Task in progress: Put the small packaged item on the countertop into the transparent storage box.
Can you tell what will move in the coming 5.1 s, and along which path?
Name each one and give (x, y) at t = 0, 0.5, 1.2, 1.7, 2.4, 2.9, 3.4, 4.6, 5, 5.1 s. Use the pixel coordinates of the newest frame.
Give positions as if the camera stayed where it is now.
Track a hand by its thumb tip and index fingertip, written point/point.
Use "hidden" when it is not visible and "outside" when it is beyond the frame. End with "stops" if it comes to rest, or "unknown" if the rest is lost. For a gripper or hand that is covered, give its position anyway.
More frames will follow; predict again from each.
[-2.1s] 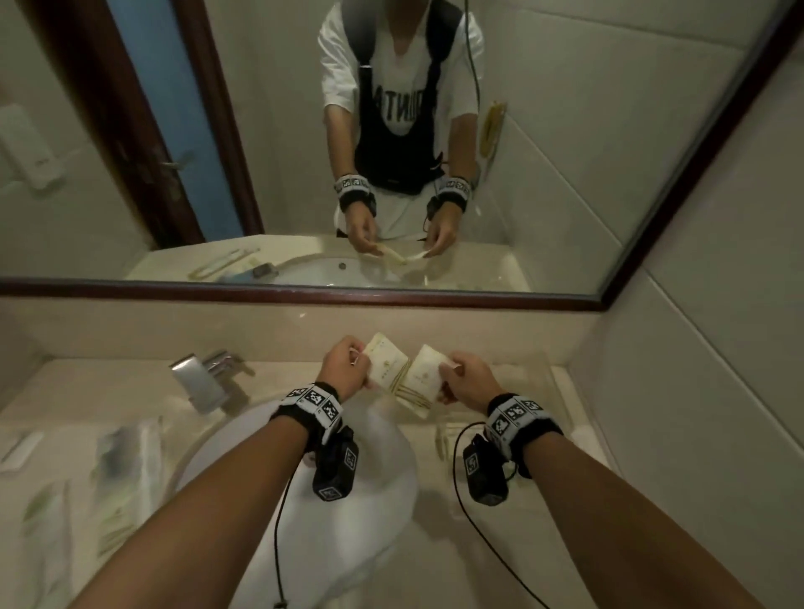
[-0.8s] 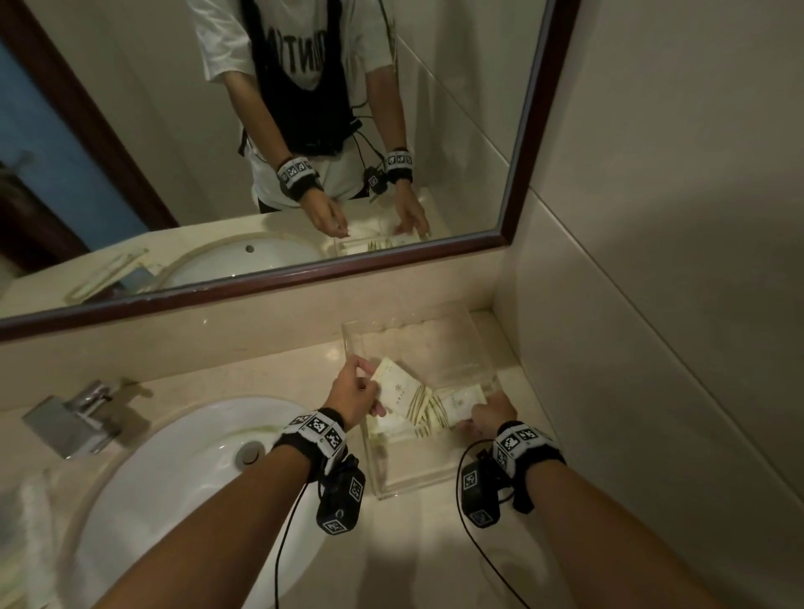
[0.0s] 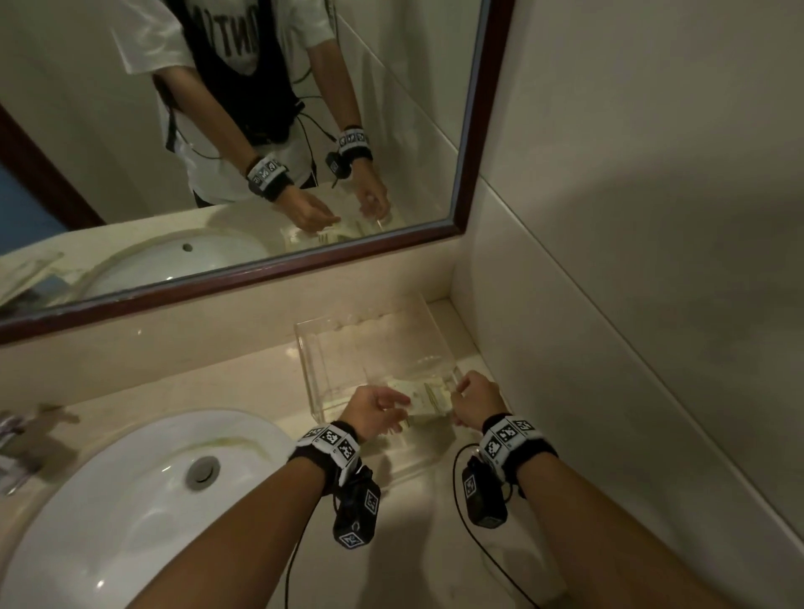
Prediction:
left hand: (400, 413)/(405, 405) (409, 433)/(406, 407) (406, 441)/(413, 434) (351, 424)/(364, 418) (18, 546)/(25, 540) outside outside outside outside outside
right hand: (454, 396)/(455, 394) (445, 416)/(445, 418) (429, 425)/(425, 425) (388, 401)/(388, 408) (99, 483)/(110, 485) outside outside outside outside (1, 468)/outside

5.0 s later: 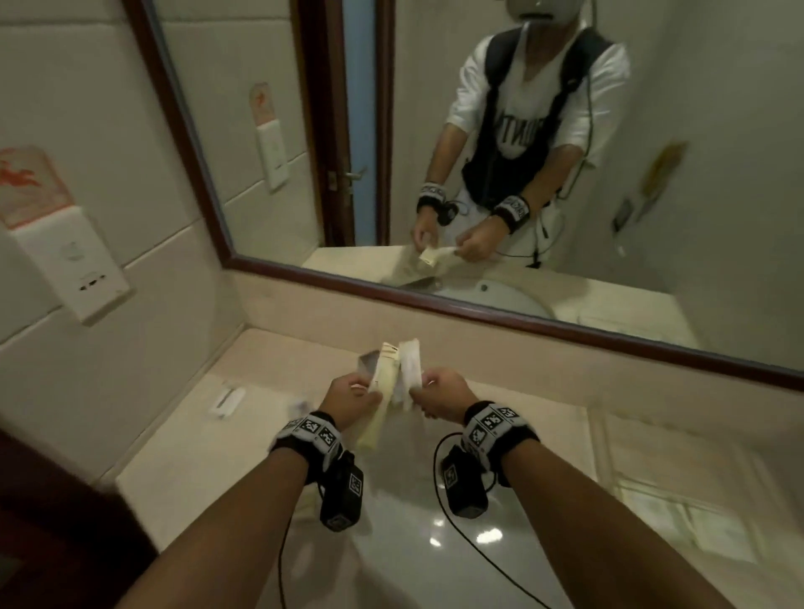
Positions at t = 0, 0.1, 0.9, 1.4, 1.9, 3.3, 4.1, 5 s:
long cream packet: (381, 392) (426, 394) (703, 543) (717, 562) (725, 570) (672, 559) (672, 559) hidden
long thin white packet: (411, 380) (459, 394) (785, 530) outside outside (683, 586) (666, 589) hidden
left hand: (377, 398)/(375, 393) (421, 403)/(418, 399) (675, 522)/(673, 523) (681, 549)/(676, 550) (676, 558)/(681, 558) (624, 526)/(624, 529) (621, 511)/(621, 519) (403, 481)/(399, 492)
right hand: (414, 392)/(419, 402) (460, 397)/(468, 403) (778, 521)/outside outside outside (726, 587)/(720, 592) (696, 577)/(683, 578) (466, 451)/(464, 460)

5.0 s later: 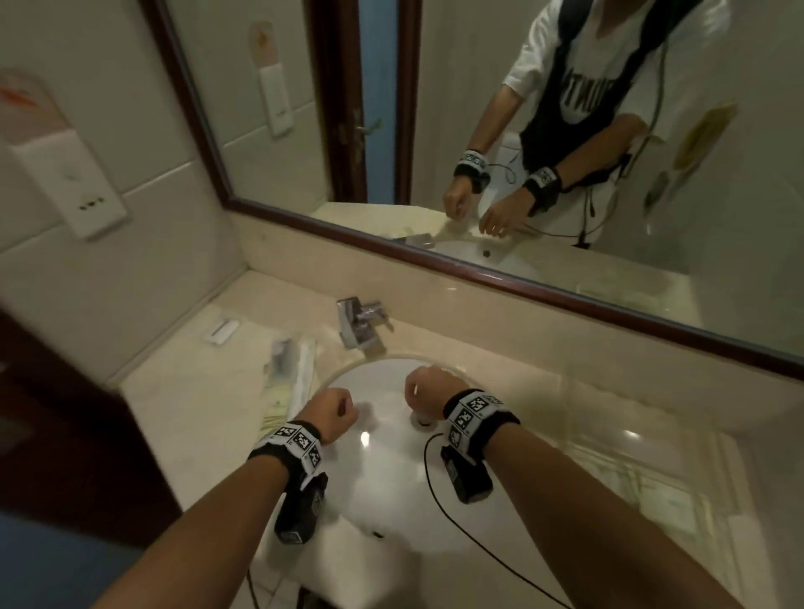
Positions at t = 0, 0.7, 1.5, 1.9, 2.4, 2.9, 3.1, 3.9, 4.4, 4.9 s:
long cream packet: (275, 402) (275, 402) (269, 385) (256, 376) (226, 376) (230, 362) (254, 348) (476, 381) (589, 450) (581, 453)
long cream packet: hidden hidden hidden hidden (265, 375) (275, 370) (295, 349) (533, 399) (640, 519) (624, 522)
left hand: (353, 410)/(348, 418) (251, 408)/(242, 409) (278, 401)/(264, 404) (267, 396)/(246, 395) (225, 390)/(224, 405) (234, 382)/(224, 388) (257, 369)/(242, 369) (473, 402)/(469, 405) (570, 460)/(565, 463) (547, 454)/(554, 457)
right hand: (415, 390)/(415, 399) (291, 395)/(308, 391) (279, 383)/(300, 383) (287, 377)/(302, 375) (246, 403)/(270, 397) (264, 380)/(276, 387) (284, 361)/(288, 362) (524, 423)/(531, 424) (676, 537)/(679, 539) (643, 527)/(672, 529)

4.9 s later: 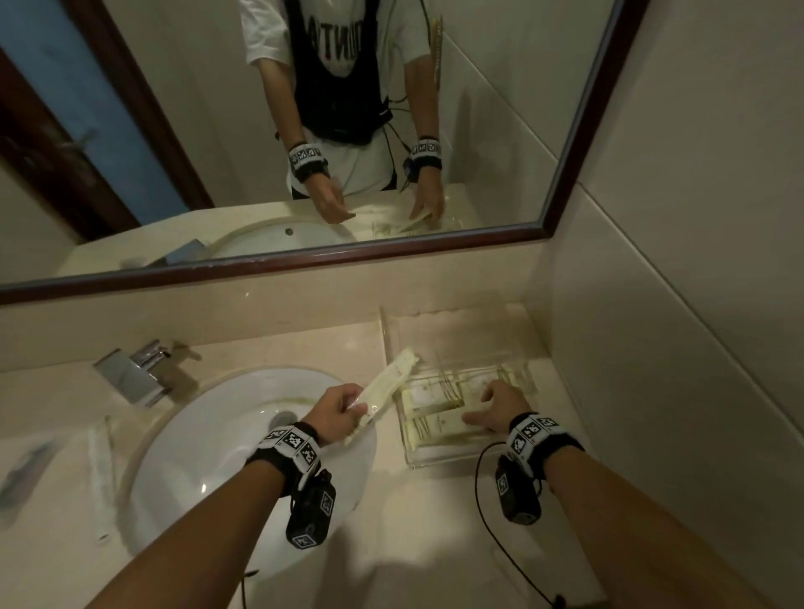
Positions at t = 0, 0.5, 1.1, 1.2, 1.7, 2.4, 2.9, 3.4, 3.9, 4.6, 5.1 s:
long cream packet: (381, 392) (445, 404) (479, 420) (482, 420) (473, 419) (454, 425) stops
long thin white packet: (102, 477) (102, 477) (102, 477) (102, 477) (102, 477) (102, 477) (102, 477) (102, 477) (81, 464) (91, 439) (68, 444)
left hand: (365, 405)/(368, 406) (411, 411)/(416, 401) (458, 434)/(461, 405) (459, 434)/(460, 404) (451, 432)/(443, 404) (377, 401)/(364, 405) (249, 422)/(236, 431) (91, 498)/(72, 513) outside outside outside
right hand: (463, 419)/(484, 406) (497, 388)/(506, 395) (534, 393)/(539, 400) (536, 395)/(541, 403) (522, 393)/(524, 399) (448, 370)/(452, 376) (308, 381)/(316, 384) (161, 433)/(173, 432) (57, 496)/(96, 471) (65, 451)/(104, 441) (40, 447)/(78, 430)

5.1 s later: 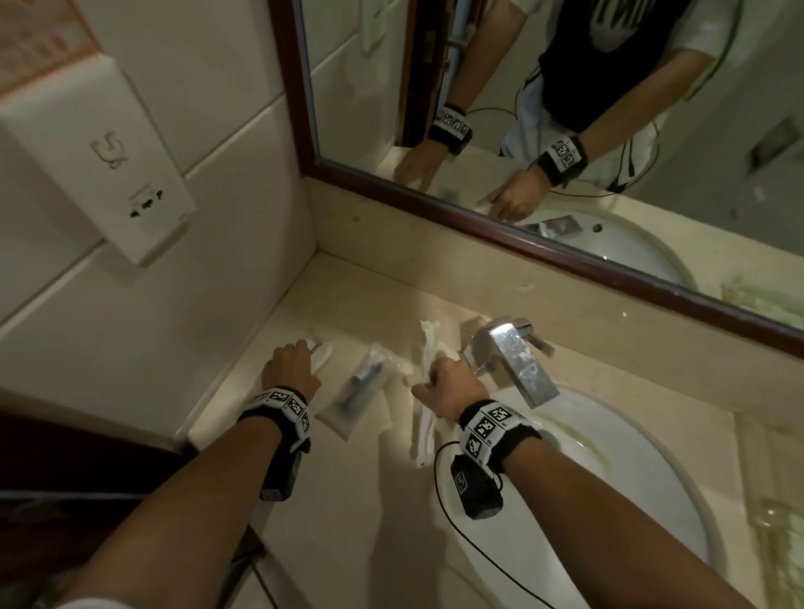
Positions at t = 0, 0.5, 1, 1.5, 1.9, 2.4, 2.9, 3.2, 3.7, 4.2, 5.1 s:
long thin white packet: (427, 392) (446, 383) (615, 400) outside outside outside outside outside stops
small white packet: (317, 354) (316, 348) (490, 377) (716, 483) outside outside outside outside outside outside outside
left hand: (314, 379)/(303, 355) (316, 365)/(306, 363) (492, 398)/(476, 386) (736, 511)/(705, 481) outside outside/(802, 548) outside outside outside outside outside
right hand: (413, 386)/(432, 378) (438, 384)/(458, 391) (627, 405)/(621, 432) outside outside outside outside outside outside outside outside

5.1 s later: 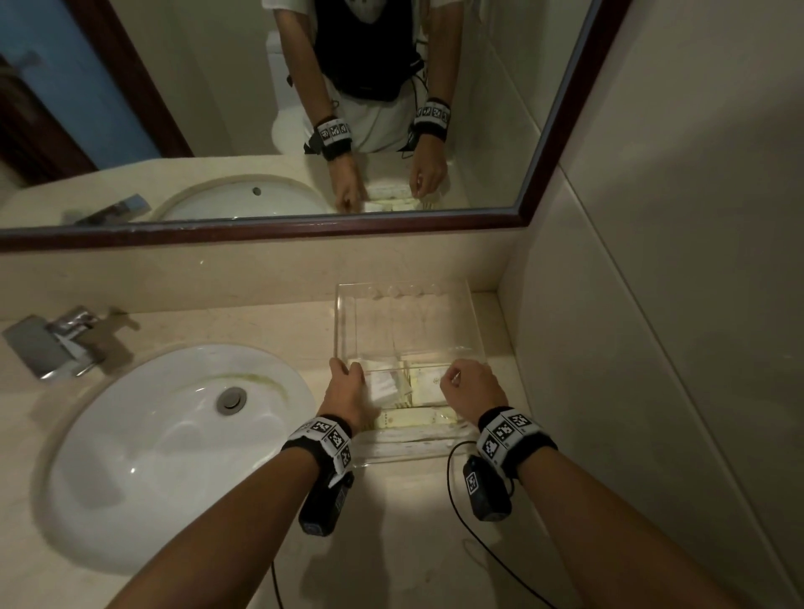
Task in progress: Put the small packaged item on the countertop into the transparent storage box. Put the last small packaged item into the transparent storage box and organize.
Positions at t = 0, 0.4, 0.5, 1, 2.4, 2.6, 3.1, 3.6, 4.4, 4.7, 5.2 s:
razor in translucent packet: hidden hidden hidden hidden outside outside outside (189, 403) (403, 409) stops
left hand: (379, 412)/(363, 386) (366, 403)/(361, 396) (363, 398)/(361, 395) (326, 379)/(330, 378) outside outside outside (160, 429)/(168, 410) (378, 421)/(380, 406) (392, 411)/(392, 387) (405, 418)/(398, 384)
right hand: (446, 380)/(446, 388) (435, 370)/(433, 377) (433, 370)/(433, 376) (403, 366)/(403, 372) outside/(0, 406) outside outside/(16, 371) (239, 360)/(248, 370) (453, 395)/(456, 404) (435, 403)/(439, 397) (411, 415)/(419, 380)

